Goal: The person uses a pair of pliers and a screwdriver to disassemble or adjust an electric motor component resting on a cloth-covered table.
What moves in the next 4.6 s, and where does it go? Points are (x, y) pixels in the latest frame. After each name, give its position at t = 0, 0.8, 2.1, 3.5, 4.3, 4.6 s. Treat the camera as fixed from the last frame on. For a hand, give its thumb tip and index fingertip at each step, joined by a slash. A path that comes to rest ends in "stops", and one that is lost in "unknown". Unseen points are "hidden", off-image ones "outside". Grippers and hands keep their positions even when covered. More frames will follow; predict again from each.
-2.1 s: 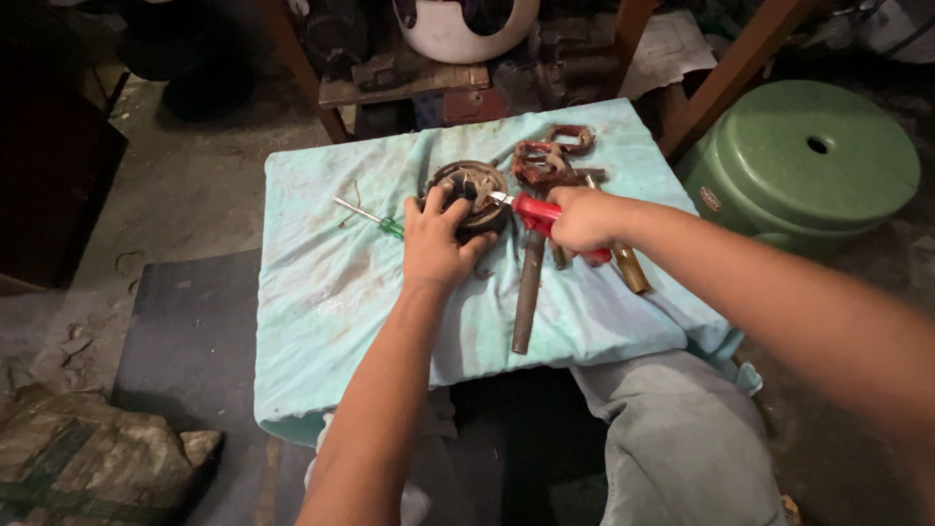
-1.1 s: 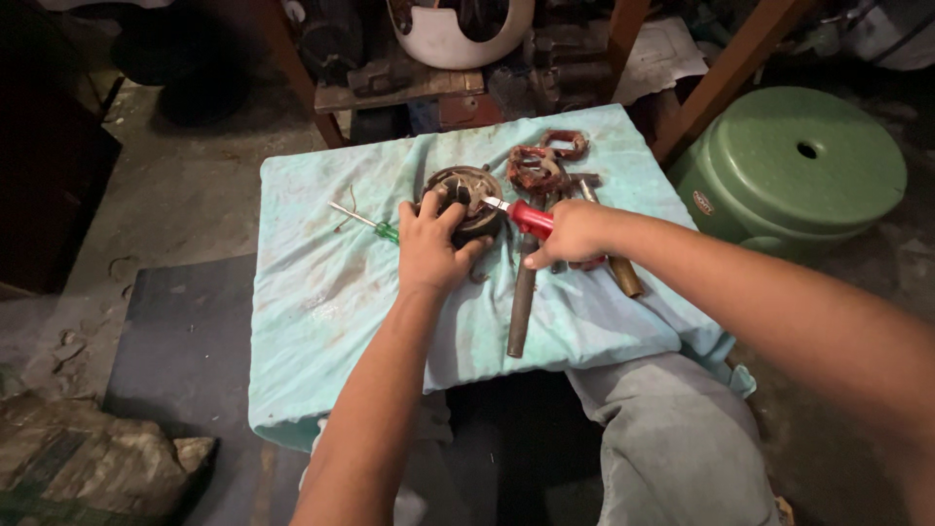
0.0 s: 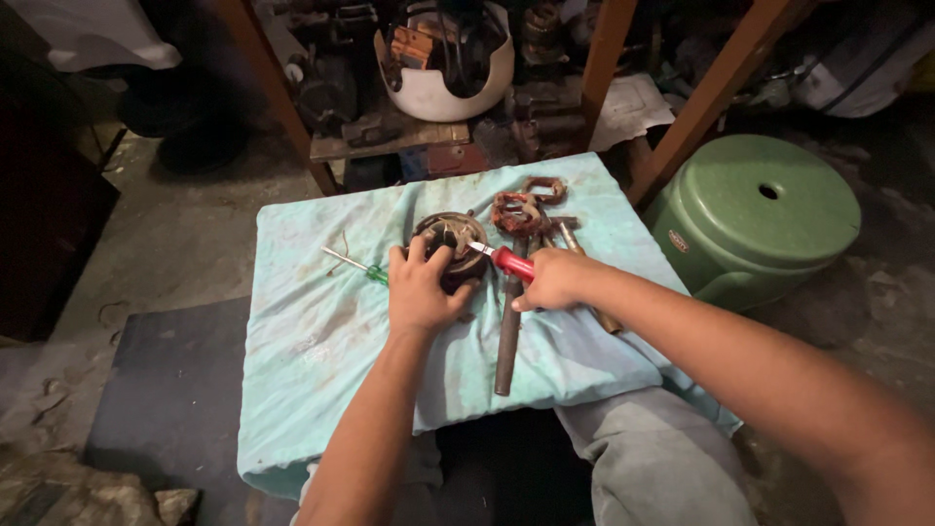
right hand: (515, 309)/(541, 287) (519, 309)/(538, 286) (542, 291)/(543, 265) (531, 294)/(510, 290) (542, 294)/(515, 290) (542, 302)/(508, 290)

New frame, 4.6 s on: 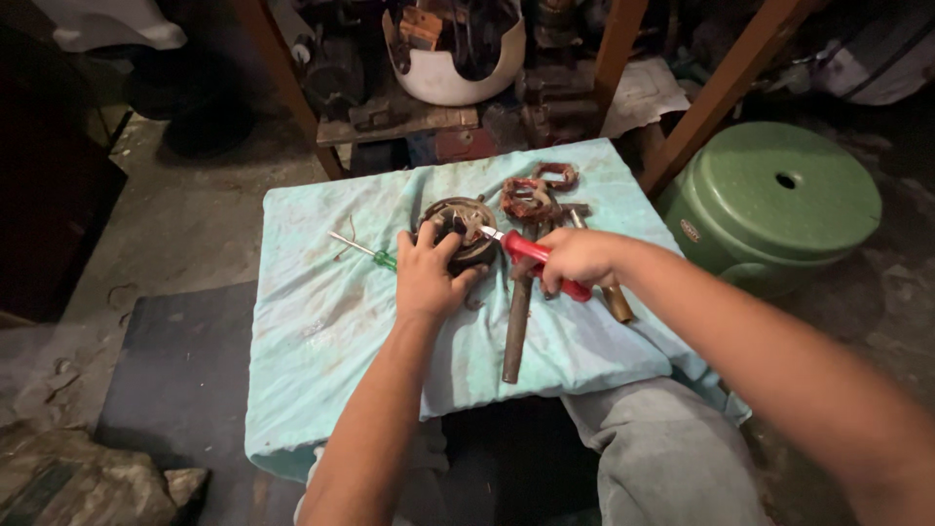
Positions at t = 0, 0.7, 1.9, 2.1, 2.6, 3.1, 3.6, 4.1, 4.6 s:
right hand: (552, 289)/(516, 277) (540, 277)/(529, 256) (517, 282)/(516, 296) (520, 277)/(512, 283) (540, 288)/(534, 281) (537, 278)/(537, 271) (537, 281)/(538, 279) (528, 305)/(531, 296) (531, 286)/(534, 276)

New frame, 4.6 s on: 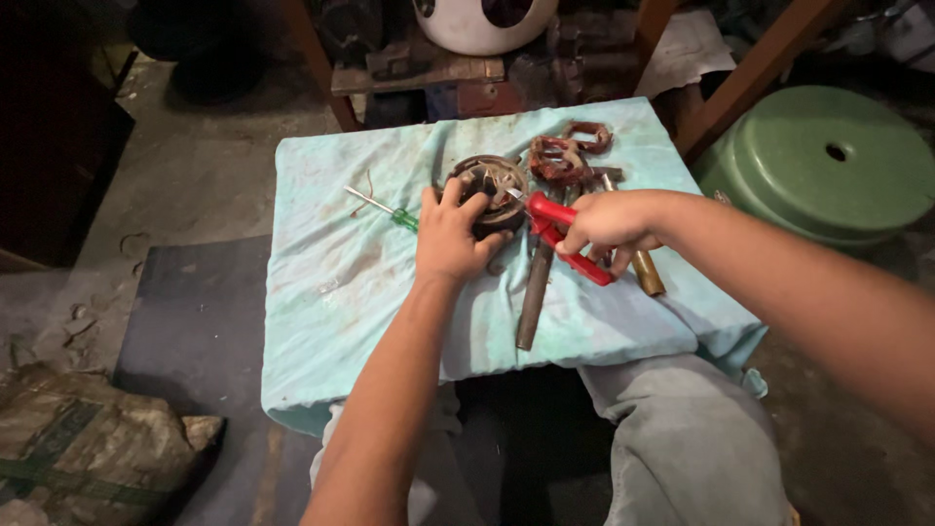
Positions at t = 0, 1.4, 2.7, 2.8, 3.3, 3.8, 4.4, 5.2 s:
right hand: (558, 252)/(560, 241) (557, 255)/(574, 253) (554, 239)/(561, 245) (556, 247)/(560, 248) (554, 248)/(559, 250) (562, 248)/(563, 249) (558, 270)/(566, 261) (555, 240)/(586, 248)

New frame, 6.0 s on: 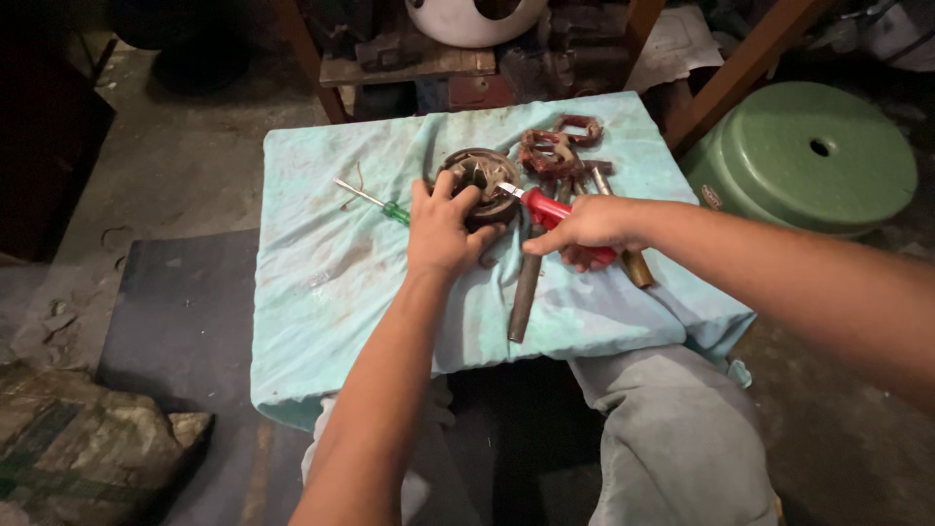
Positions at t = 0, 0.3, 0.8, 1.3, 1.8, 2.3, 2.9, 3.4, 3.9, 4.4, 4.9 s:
right hand: (528, 249)/(564, 254) (529, 258)/(569, 257) (542, 265)/(576, 253) (550, 241)/(566, 257) (560, 242)/(571, 248) (535, 258)/(574, 255) (556, 251)/(573, 240) (558, 256)/(573, 251) (568, 255)/(571, 249) (560, 249)/(569, 248) (569, 231)/(573, 233)

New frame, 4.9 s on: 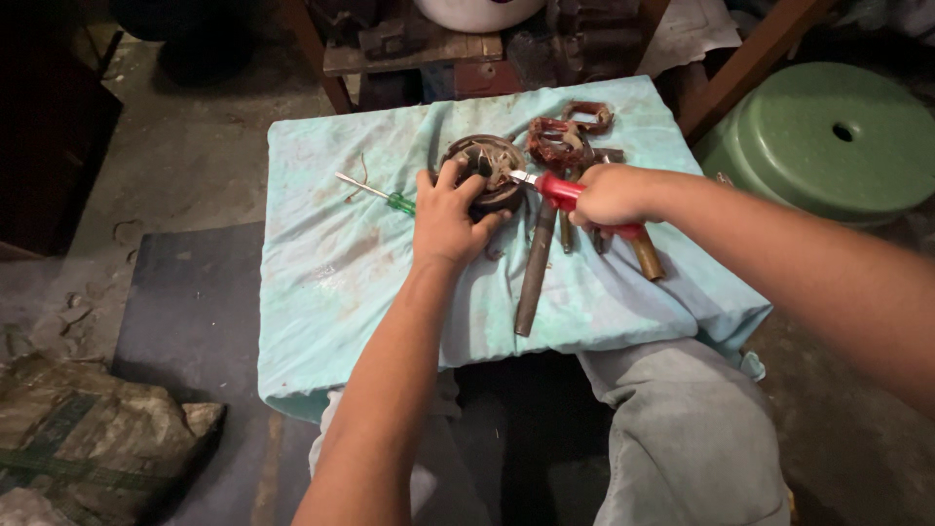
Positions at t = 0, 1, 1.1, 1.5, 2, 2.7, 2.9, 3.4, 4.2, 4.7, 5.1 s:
right hand: (578, 220)/(582, 222) (569, 223)/(585, 223) (570, 221)/(588, 228) (574, 222)/(586, 229) (565, 224)/(578, 223) (544, 247)/(579, 238) (553, 250)/(577, 232) (587, 222)/(594, 197) (576, 229)/(548, 226) (545, 219)/(563, 218) (557, 240)/(573, 218)

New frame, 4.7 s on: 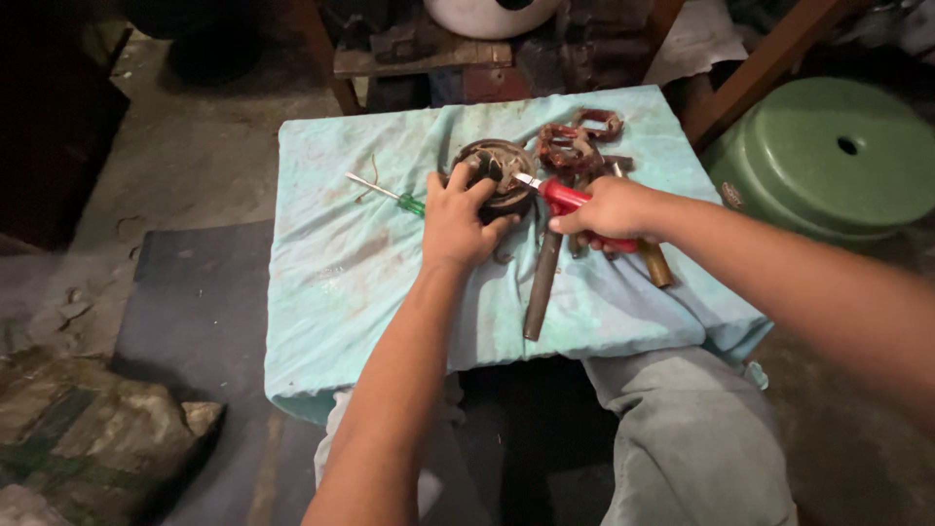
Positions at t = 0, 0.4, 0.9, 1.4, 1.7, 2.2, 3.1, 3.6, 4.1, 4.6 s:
red-handled cutting pliers: (564, 197) (560, 210) (561, 211) (568, 228) (558, 252) (585, 222) (574, 202) (555, 206) stops
right hand: (554, 226)/(572, 226) (565, 247)/(581, 227) (566, 254)/(576, 244) (580, 249)/(561, 259) (566, 288)/(558, 262) (596, 267)/(577, 251) (600, 247)/(589, 239) (576, 251)/(554, 241) (589, 250)/(558, 245) (583, 243)/(557, 242)

